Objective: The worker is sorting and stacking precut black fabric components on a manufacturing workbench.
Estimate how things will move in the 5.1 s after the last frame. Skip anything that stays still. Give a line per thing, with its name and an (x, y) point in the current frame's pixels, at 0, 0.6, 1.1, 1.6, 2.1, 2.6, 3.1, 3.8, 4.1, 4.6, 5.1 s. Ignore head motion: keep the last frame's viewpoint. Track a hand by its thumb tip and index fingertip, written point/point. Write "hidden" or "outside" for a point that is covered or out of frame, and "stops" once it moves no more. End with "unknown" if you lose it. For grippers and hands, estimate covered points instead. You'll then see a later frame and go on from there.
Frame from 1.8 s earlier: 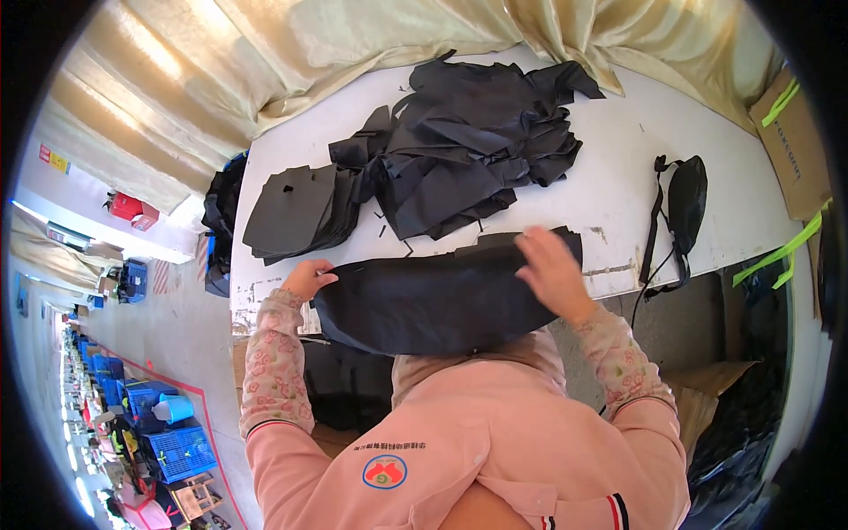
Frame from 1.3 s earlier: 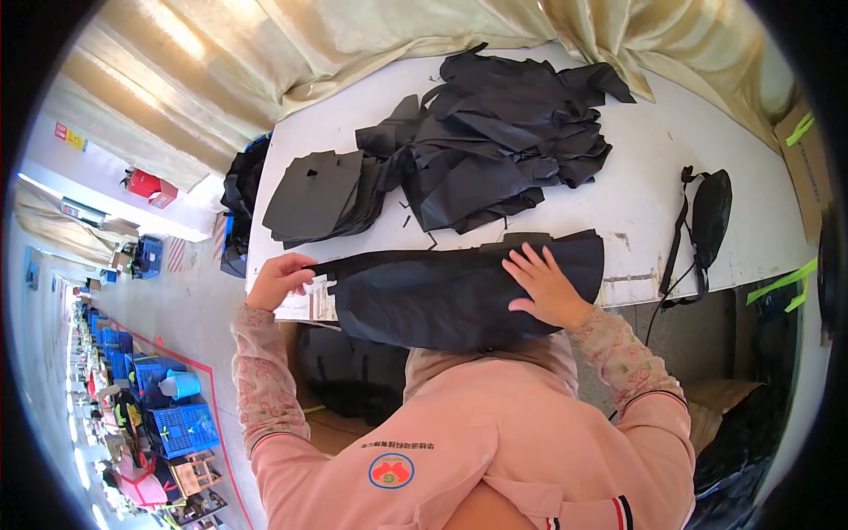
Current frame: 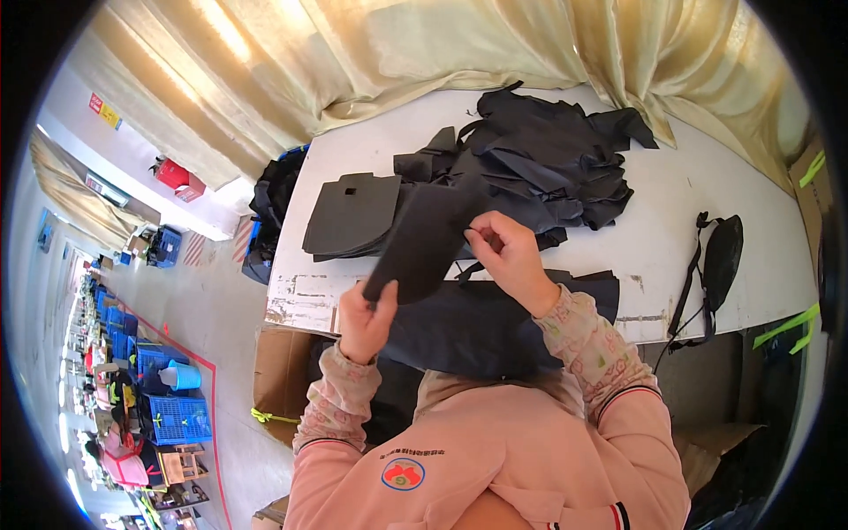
dark gray panel with square hole: (427, 241) (475, 289) (476, 298) (546, 321) (550, 324) (556, 330) stops
long black fabric piece with strap: hidden hidden hidden hidden hidden hidden hidden hidden (510, 216) (497, 231) (486, 222)
left hand: (393, 287)/(395, 280) (437, 343)/(451, 301) (453, 281)/(461, 268) (290, 287)/(292, 285) (486, 287)/(487, 269) (528, 319)/(545, 300) (536, 308)/(554, 281) (535, 357)/(552, 320) (505, 289)/(503, 264) (457, 201)/(450, 183) (373, 148)/(363, 117)
right hand: (472, 238)/(478, 235) (485, 261)/(486, 255) (494, 303)/(480, 299) (561, 281)/(556, 277) (566, 300)/(565, 281) (562, 315)/(565, 286) (562, 310)/(568, 283) (529, 228)/(535, 224) (539, 225)/(548, 218) (482, 215)/(484, 173) (506, 148)/(521, 140)

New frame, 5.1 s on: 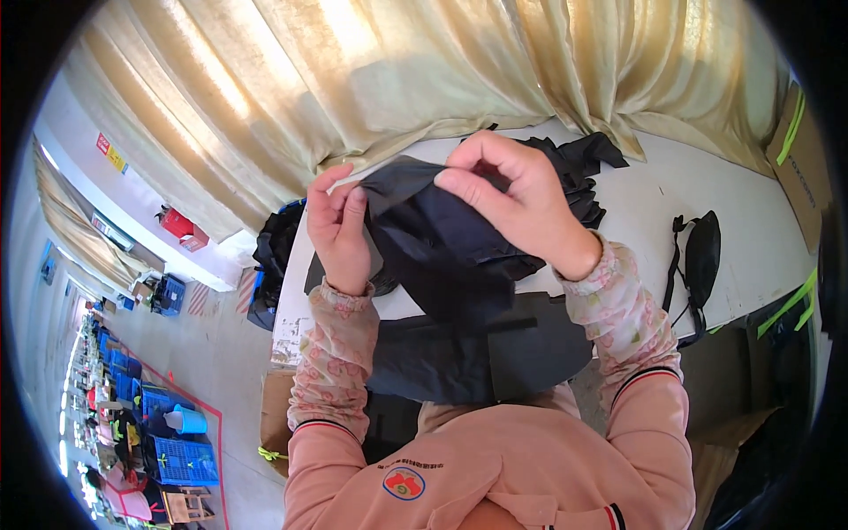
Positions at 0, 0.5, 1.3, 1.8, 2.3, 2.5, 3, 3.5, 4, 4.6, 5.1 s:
long black fabric piece with strap: (437, 241) (437, 279) (469, 369) (473, 360) (464, 355) stops
dark gray panel with square hole: (347, 259) (347, 259) (347, 259) (347, 259) (347, 259) (347, 259) (348, 258) (372, 242) (467, 317) (474, 333) (533, 345)
left hand: (354, 195)/(345, 171) (408, 251)/(410, 222) (368, 355)/(354, 349) (379, 351)/(366, 345) (417, 329)/(417, 311) (419, 287)/(411, 262) (366, 287)/(356, 268) (350, 282)/(352, 270) (429, 337)/(425, 292) (396, 301)/(394, 296) (382, 317)/(372, 301)
right hand: (445, 183)/(458, 175) (472, 265)/(483, 250) (569, 334)/(574, 325) (530, 370)/(521, 331) (485, 340)/(476, 302) (461, 330)/(455, 323) (461, 330)/(461, 330) (466, 290)/(471, 286) (465, 290)/(463, 281) (505, 316)/(492, 299) (553, 326)/(545, 300)

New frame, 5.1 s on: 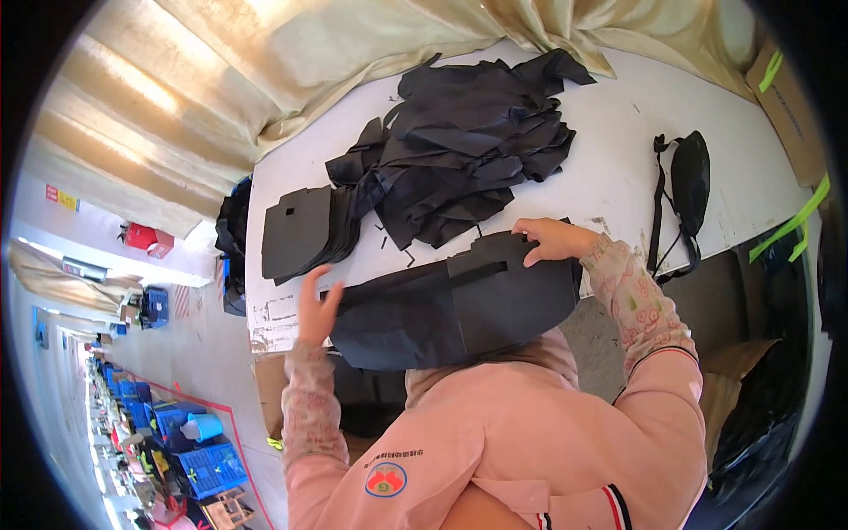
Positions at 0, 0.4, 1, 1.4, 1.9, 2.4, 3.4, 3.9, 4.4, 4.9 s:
long black fabric piece with strap: hidden hidden hidden hidden (476, 173) (427, 167) (450, 307) (452, 320) (455, 313) (445, 314)
left hand: (341, 288)/(328, 272) (486, 275)/(492, 258) (487, 286)/(503, 270) (500, 261)/(504, 224) (514, 337)/(523, 289) (465, 218)/(413, 171) (309, 320)/(313, 313) (341, 333)/(336, 327) (349, 320)/(343, 313) (336, 306)/(332, 306)
right hand: (529, 267)/(517, 238) (523, 274)/(506, 238) (521, 278)/(508, 245) (526, 269)/(521, 236) (509, 168)/(520, 162) (432, 129)/(466, 121) (582, 339)/(573, 319) (553, 280)/(554, 268) (557, 260)/(560, 244) (513, 321)/(496, 275)

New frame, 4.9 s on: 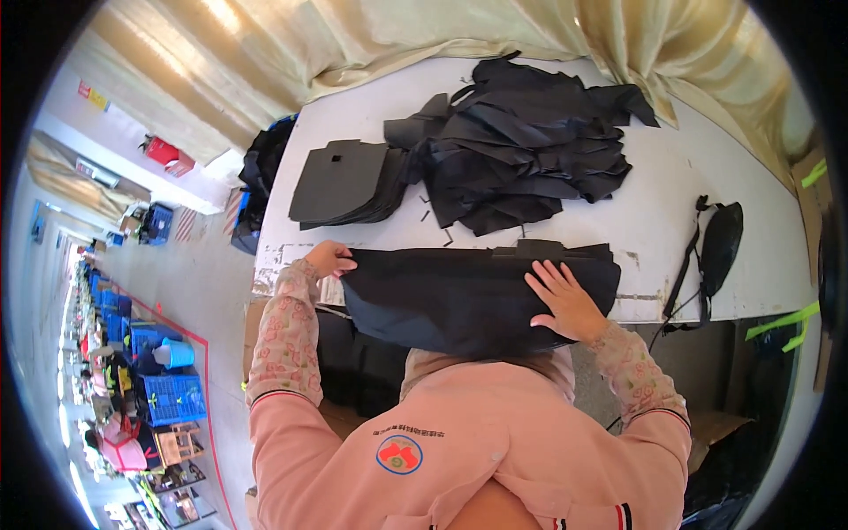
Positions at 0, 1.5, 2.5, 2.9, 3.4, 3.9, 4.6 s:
long black fabric piece with strap: (470, 302) (494, 315) stops
dark gray panel with square hole: (338, 182) (391, 195) (446, 228) (464, 242) (467, 271) (480, 265) (554, 300)
left hand: (355, 265)/(351, 265) (353, 228)/(358, 209) (407, 276)/(411, 259) (418, 288)/(426, 259) (464, 276)/(465, 238) (466, 273)/(486, 242) (292, 240)/(297, 232)
right hand: (533, 327)/(530, 278) (486, 217)/(490, 214) (500, 234)/(510, 237) (503, 230)/(508, 236) (476, 264)/(472, 254) (497, 281)/(475, 253) (558, 259)/(539, 241)

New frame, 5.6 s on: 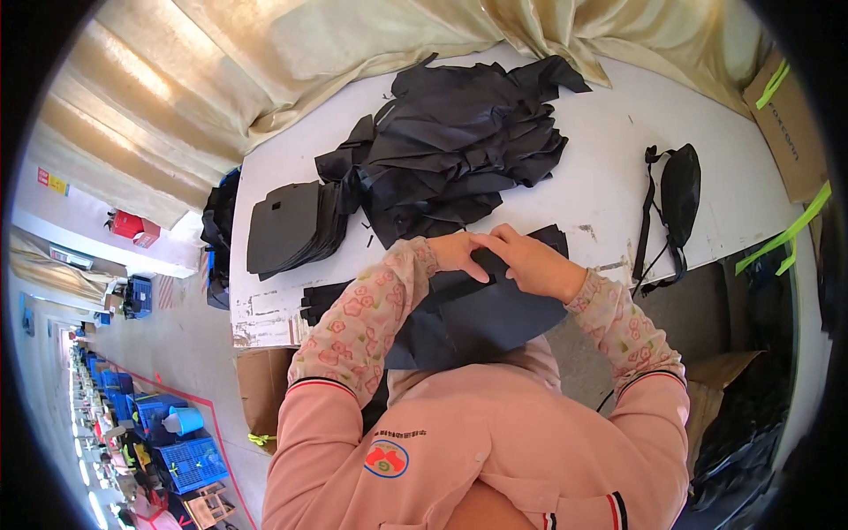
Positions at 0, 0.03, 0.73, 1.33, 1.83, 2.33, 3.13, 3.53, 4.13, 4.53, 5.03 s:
long black fabric piece with strap: hidden hidden hidden (431, 184) (372, 169) (401, 210) (401, 252) (396, 291) (433, 324) (435, 313) (427, 315)
left hand: (484, 284)/(502, 260) (484, 284)/(503, 260) (490, 260)/(485, 221) (495, 337)/(500, 290) (429, 253)/(399, 224) (382, 167)/(364, 147) (406, 204)/(386, 176) (300, 276)/(297, 260) (312, 342)/(308, 330) (328, 336)/(321, 331) (305, 331)/(299, 306)
right hand: (515, 276)/(480, 239) (515, 276)/(480, 239) (516, 264)/(493, 223) (440, 199)/(434, 181) (401, 105)/(384, 95) (384, 146)/(347, 117) (400, 206)/(409, 194) (488, 359)/(487, 341) (524, 282)/(528, 275) (518, 268)/(515, 249) (500, 324)/(480, 284)

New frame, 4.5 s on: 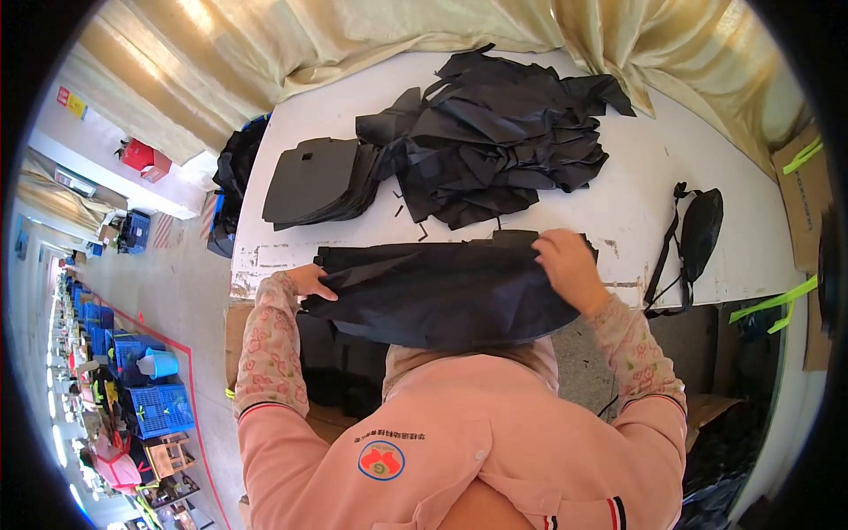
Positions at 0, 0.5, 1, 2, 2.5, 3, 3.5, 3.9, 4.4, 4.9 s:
long black fabric piece with strap: (450, 297) (441, 298) (425, 295) stops
dark gray panel with square hole: (310, 180) (310, 180) (310, 180) (310, 180) (320, 179) (313, 181) (343, 188) (423, 252) (423, 265) (496, 281)
left hand: (334, 301)/(326, 295) (310, 292)/(308, 265) (318, 281)/(313, 261) (386, 182)/(351, 150) (349, 202)/(336, 180) (328, 205)/(329, 195) (321, 253)/(322, 232) (376, 311)/(386, 275) (407, 241)/(414, 223) (274, 252)/(278, 246)
right hand: (542, 268)/(543, 249) (514, 320)/(503, 276) (513, 309)/(497, 267) (448, 205)/(453, 208) (443, 214)/(452, 215) (444, 222)/(446, 212) (424, 200)/(432, 198) (438, 220)/(436, 209) (450, 236)/(424, 238) (515, 248)/(502, 225)

